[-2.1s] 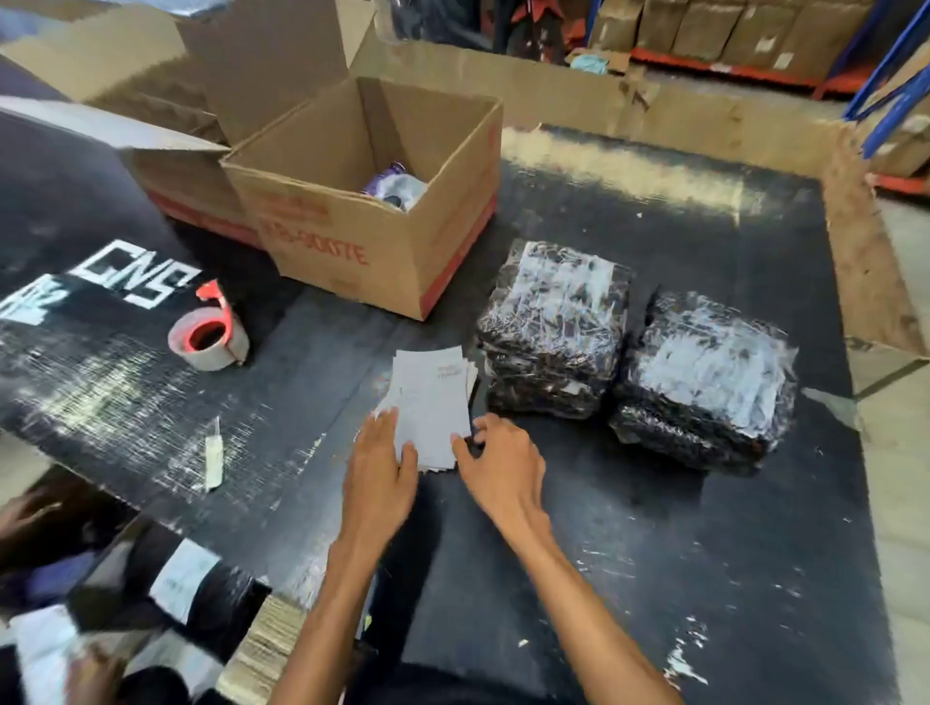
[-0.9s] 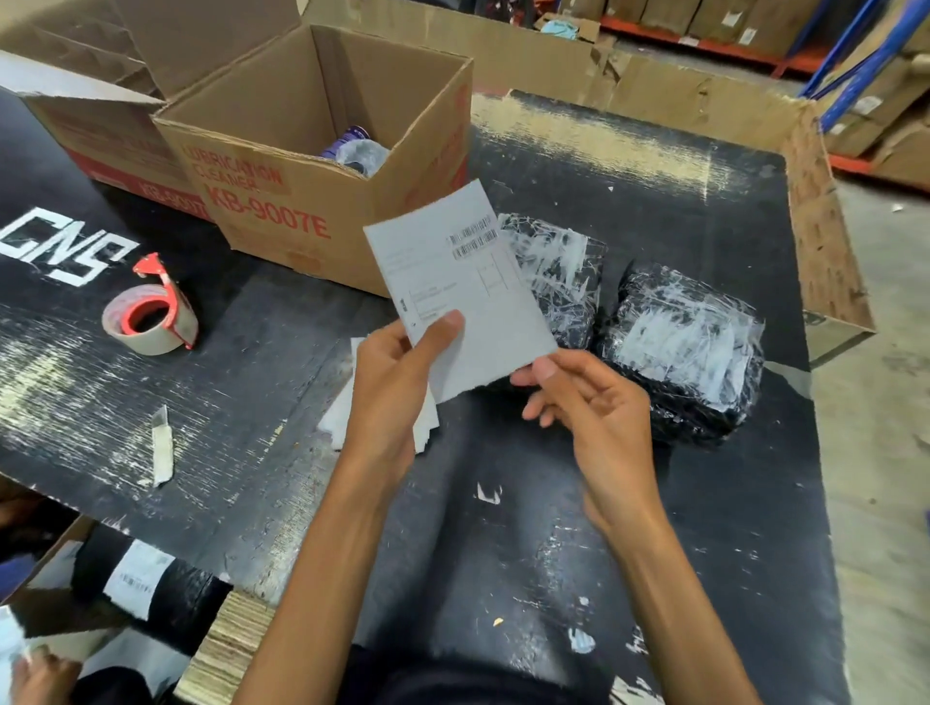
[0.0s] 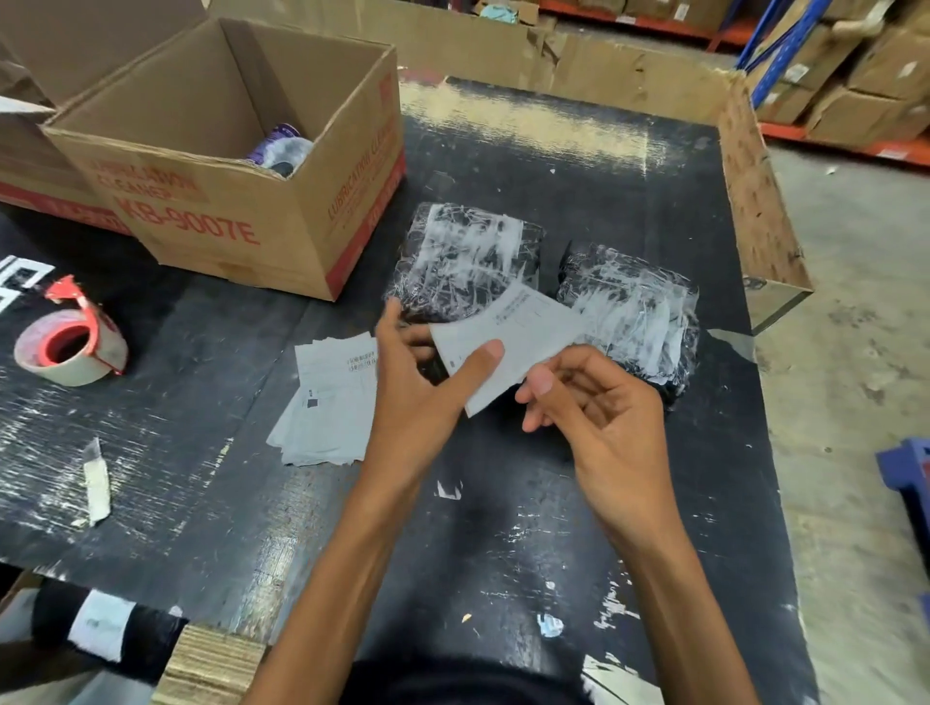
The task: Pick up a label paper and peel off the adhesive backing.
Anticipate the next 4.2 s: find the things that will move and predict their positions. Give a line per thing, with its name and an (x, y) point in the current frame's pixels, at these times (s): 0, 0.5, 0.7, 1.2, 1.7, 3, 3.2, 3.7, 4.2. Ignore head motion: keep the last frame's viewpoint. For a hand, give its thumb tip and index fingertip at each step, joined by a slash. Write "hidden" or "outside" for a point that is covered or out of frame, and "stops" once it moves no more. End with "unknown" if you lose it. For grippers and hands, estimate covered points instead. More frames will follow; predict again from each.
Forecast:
white shipping label: (509, 334) (585, 347) (584, 346) (564, 366) (566, 371) (508, 352) (502, 360) (392, 356) (430, 406)
white backing sheet: hidden hidden hidden hidden hidden (588, 359) (589, 373) (734, 470) (479, 524)
left hand: (497, 341)/(415, 296) (549, 396)/(560, 369) (547, 399)/(552, 386) (523, 385)/(524, 403) (518, 405)/(518, 411) (459, 368)/(462, 385) (443, 372)/(445, 387) (325, 359)/(329, 362) (367, 379)/(366, 408)
right hand: (534, 371)/(527, 384) (564, 391)/(570, 403) (563, 397)/(570, 410) (561, 400)/(571, 415) (561, 412)/(573, 398) (611, 396)/(621, 406) (619, 427)/(628, 431) (810, 505)/(811, 512) (501, 526)/(495, 505)

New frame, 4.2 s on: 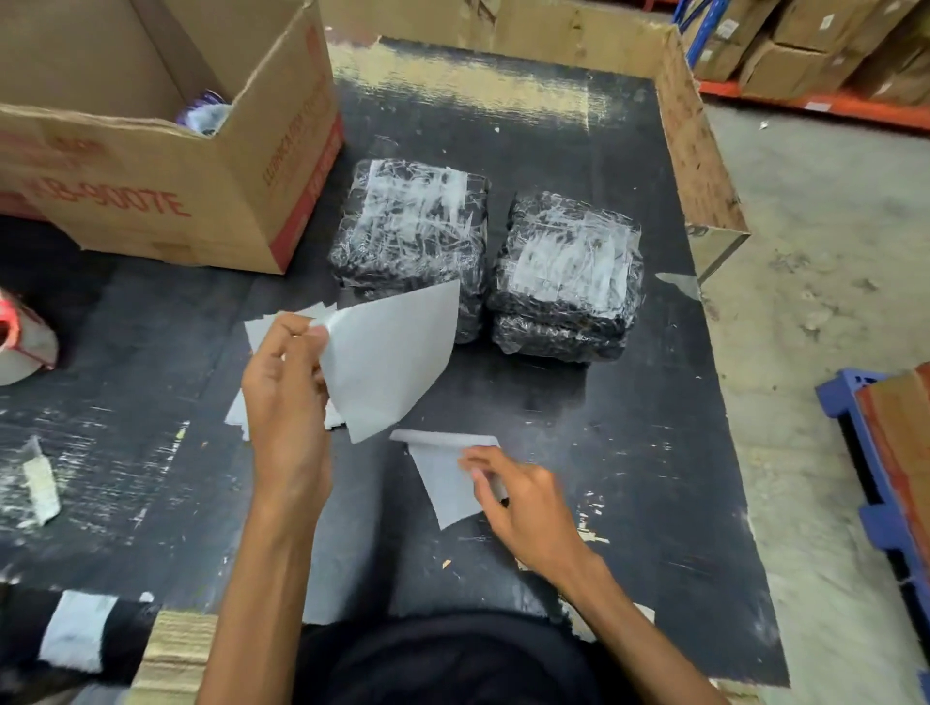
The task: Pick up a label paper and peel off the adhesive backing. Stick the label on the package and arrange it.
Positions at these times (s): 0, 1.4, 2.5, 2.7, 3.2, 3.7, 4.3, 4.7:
white shipping label: (387, 353) (581, 216) (586, 248) (584, 249) (696, 283) (693, 450) stops
black plastic-wrapped package: (570, 265) (570, 265) (570, 265) (583, 258) (699, 289) (680, 452) (688, 456) (688, 456)
left hand: (319, 332)/(319, 358) (518, 243)/(506, 276) (573, 212)/(548, 166) (554, 234)/(510, 198) (630, 320)/(596, 235) (654, 467)/(622, 402) (355, 400)/(357, 373) (288, 418)/(278, 395)
right hand: (472, 473)/(465, 455) (620, 196)/(618, 200) (604, 224)/(622, 191) (612, 242)/(647, 216) (751, 270)/(795, 213) (732, 437)/(745, 405) (433, 395)/(426, 389) (345, 380)/(357, 390)

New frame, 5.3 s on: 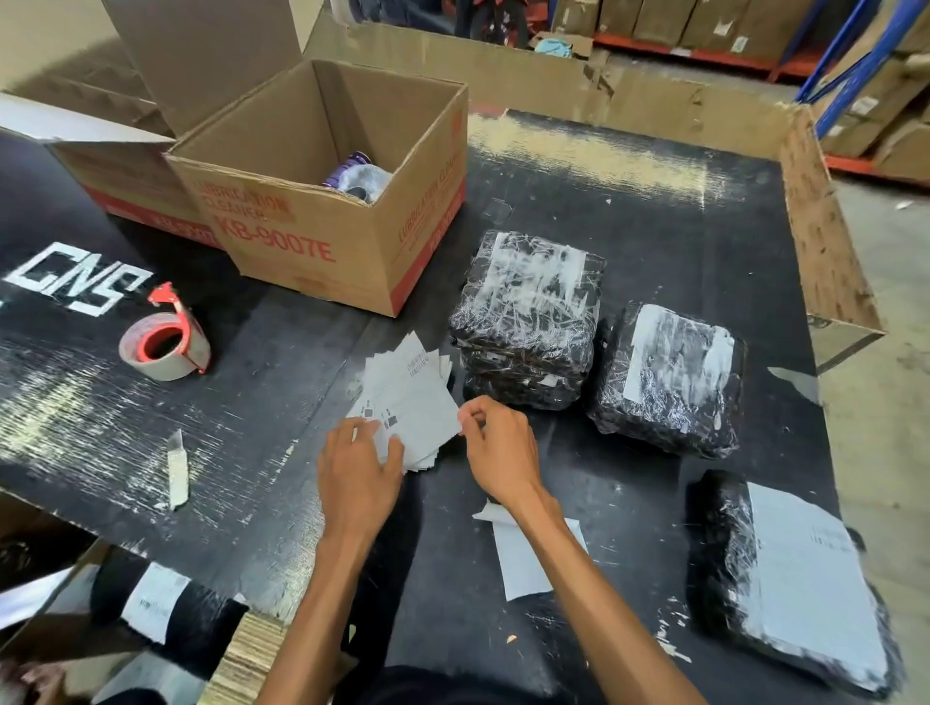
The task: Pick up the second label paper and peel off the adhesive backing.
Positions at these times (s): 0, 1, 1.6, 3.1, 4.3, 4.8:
white shipping label: (414, 407) (414, 404) (431, 410) (556, 353) (611, 468) (583, 393)
left hand: (392, 438)/(375, 429) (388, 449)/(372, 418) (393, 431)/(364, 401) (552, 371)/(555, 349) (611, 426)/(626, 429) (624, 446)/(624, 428)
right hand: (467, 415)/(458, 422) (476, 423)/(465, 426) (507, 436)/(499, 442) (637, 442)/(635, 454) (636, 434)/(635, 442) (653, 438)/(634, 435)

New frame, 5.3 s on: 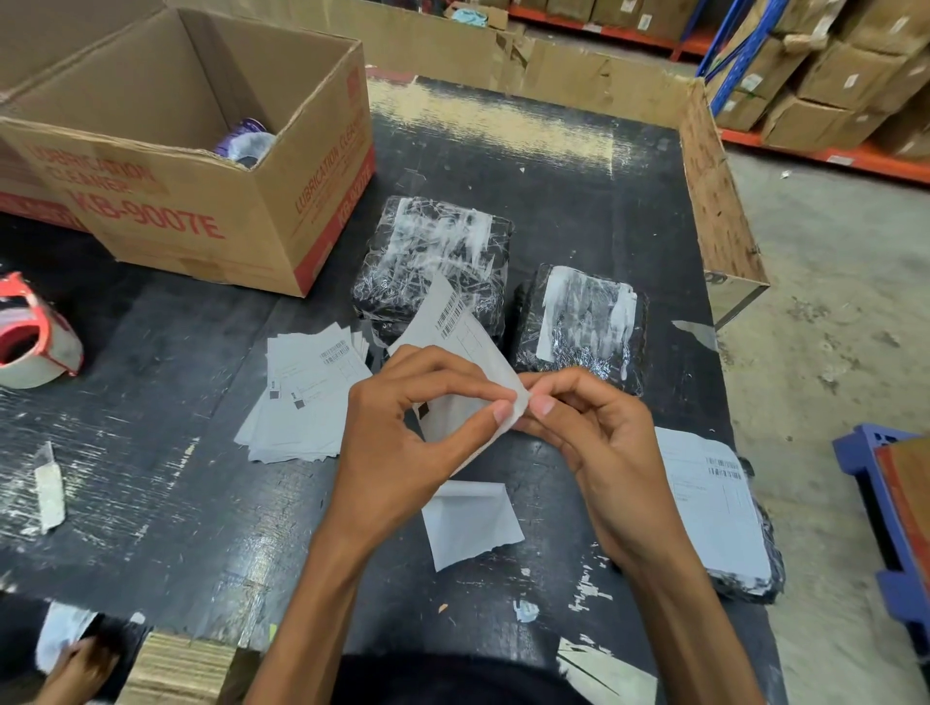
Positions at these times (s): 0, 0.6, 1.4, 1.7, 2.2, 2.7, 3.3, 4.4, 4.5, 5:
white shipping label: (458, 356) (478, 351) (484, 406) (493, 405) (489, 395) (515, 386) (516, 412) (412, 378) (415, 377) (444, 392)
white backing sheet: hidden hidden (554, 404) (537, 435) (532, 439) (522, 420) hidden (673, 430) (668, 425) (539, 442)
left hand: (507, 406)/(509, 392) (504, 402)/(505, 393) (443, 389)/(453, 395) (449, 357)/(484, 377) (478, 395)/(464, 406) (485, 405)/(474, 422) (474, 379)/(499, 396) (354, 370)/(353, 371) (362, 373)/(359, 373) (379, 378)/(374, 379)
right hand: (535, 393)/(522, 399) (512, 398)/(513, 406) (596, 415)/(590, 424) (567, 435)/(572, 450) (602, 403)/(593, 433) (547, 395)/(548, 407) (555, 431)/(565, 442) (709, 451)/(712, 447) (695, 452)/(701, 464) (563, 424)/(585, 410)

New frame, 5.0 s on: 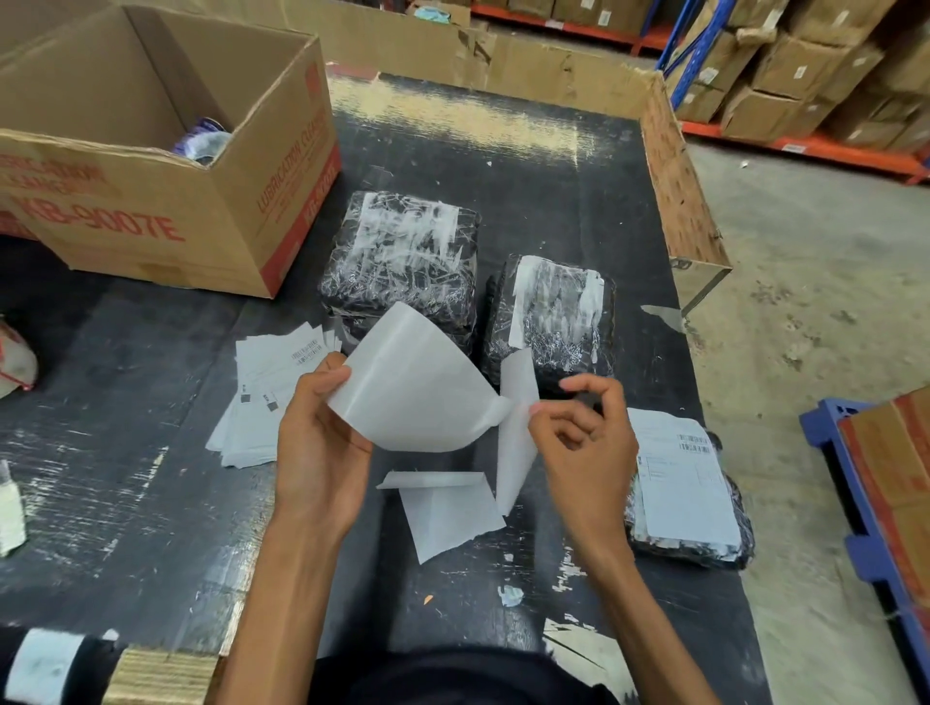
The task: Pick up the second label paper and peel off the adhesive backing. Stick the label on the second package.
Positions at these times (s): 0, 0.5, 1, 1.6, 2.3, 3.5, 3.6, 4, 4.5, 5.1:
white shipping label: (416, 382) (417, 391) (347, 349) (377, 388) (438, 384) (406, 218) (405, 223) (396, 235) (403, 236) (587, 402)
white backing sheet: (516, 429) (507, 433) (560, 445) (434, 493) (428, 477) stops
black plastic-wrapped package: (403, 259) (403, 259) (403, 259) (403, 259) (403, 259) (403, 259) (403, 259) (403, 259) (403, 257) (578, 416)
left hand: (350, 372)/(344, 373) (359, 370)/(345, 384) (289, 348)/(289, 351) (320, 375)/(315, 395) (389, 384)/(404, 364) (365, 224)/(356, 232) (367, 224)/(339, 221) (390, 215)/(391, 185) (372, 209)/(348, 199) (524, 390)/(494, 332)
right hand: (536, 408)/(556, 392) (502, 417)/(505, 424) (556, 448)/(568, 441) (433, 485)/(477, 480) (482, 394)/(472, 407) (437, 220)/(452, 199) (441, 224)/(464, 194) (411, 215)/(427, 184) (438, 226)/(462, 195) (620, 383)/(647, 317)

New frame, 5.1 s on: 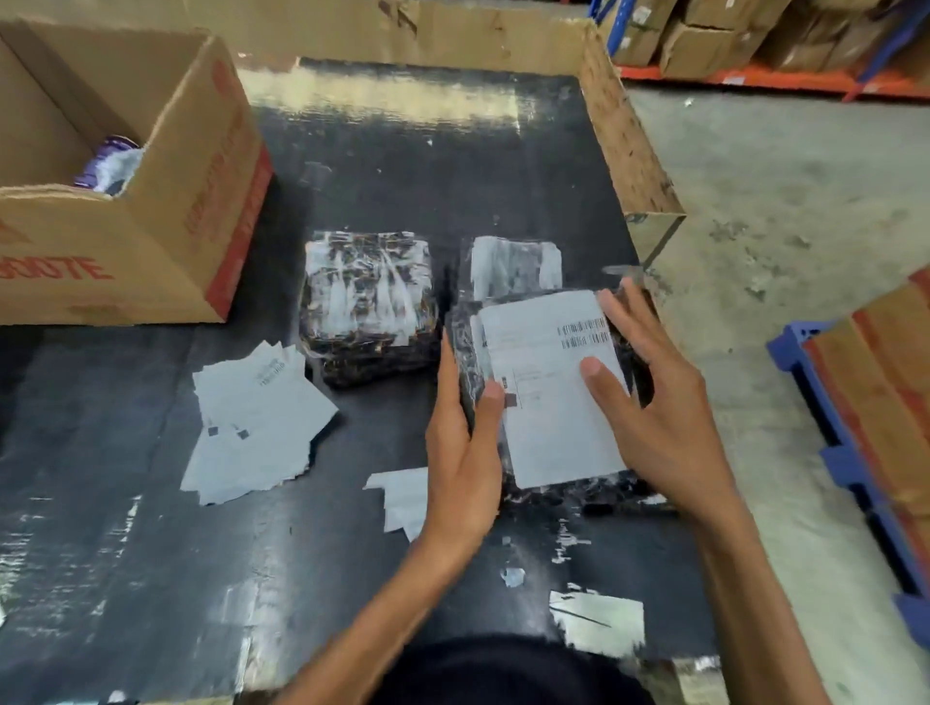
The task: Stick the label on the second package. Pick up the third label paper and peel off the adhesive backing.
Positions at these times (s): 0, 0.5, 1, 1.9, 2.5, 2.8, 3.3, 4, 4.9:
white shipping label: (555, 387) (541, 456) (513, 441) (513, 454) stops
black plastic-wrapped package: (549, 400) (533, 462) (510, 451) (508, 459) stops
white shipping label: (276, 404) (276, 404) (276, 404) (272, 411) (291, 310) (337, 278) (358, 278) (404, 308) (497, 311)
left hand: (493, 382)/(454, 327) (485, 449)/(464, 407) (478, 424)/(442, 382) (259, 455)/(220, 431) (271, 326)/(224, 289) (312, 295)/(266, 250) (335, 292)/(289, 247) (411, 338)/(382, 294) (430, 343)/(448, 328)
right hand: (586, 359)/(603, 289) (562, 438)/(576, 383) (541, 423)/(552, 388) (313, 399)/(324, 414) (385, 338)/(372, 341) (439, 345)/(430, 349) (445, 353)/(445, 360) (455, 338)/(455, 350) (447, 349)/(455, 357)

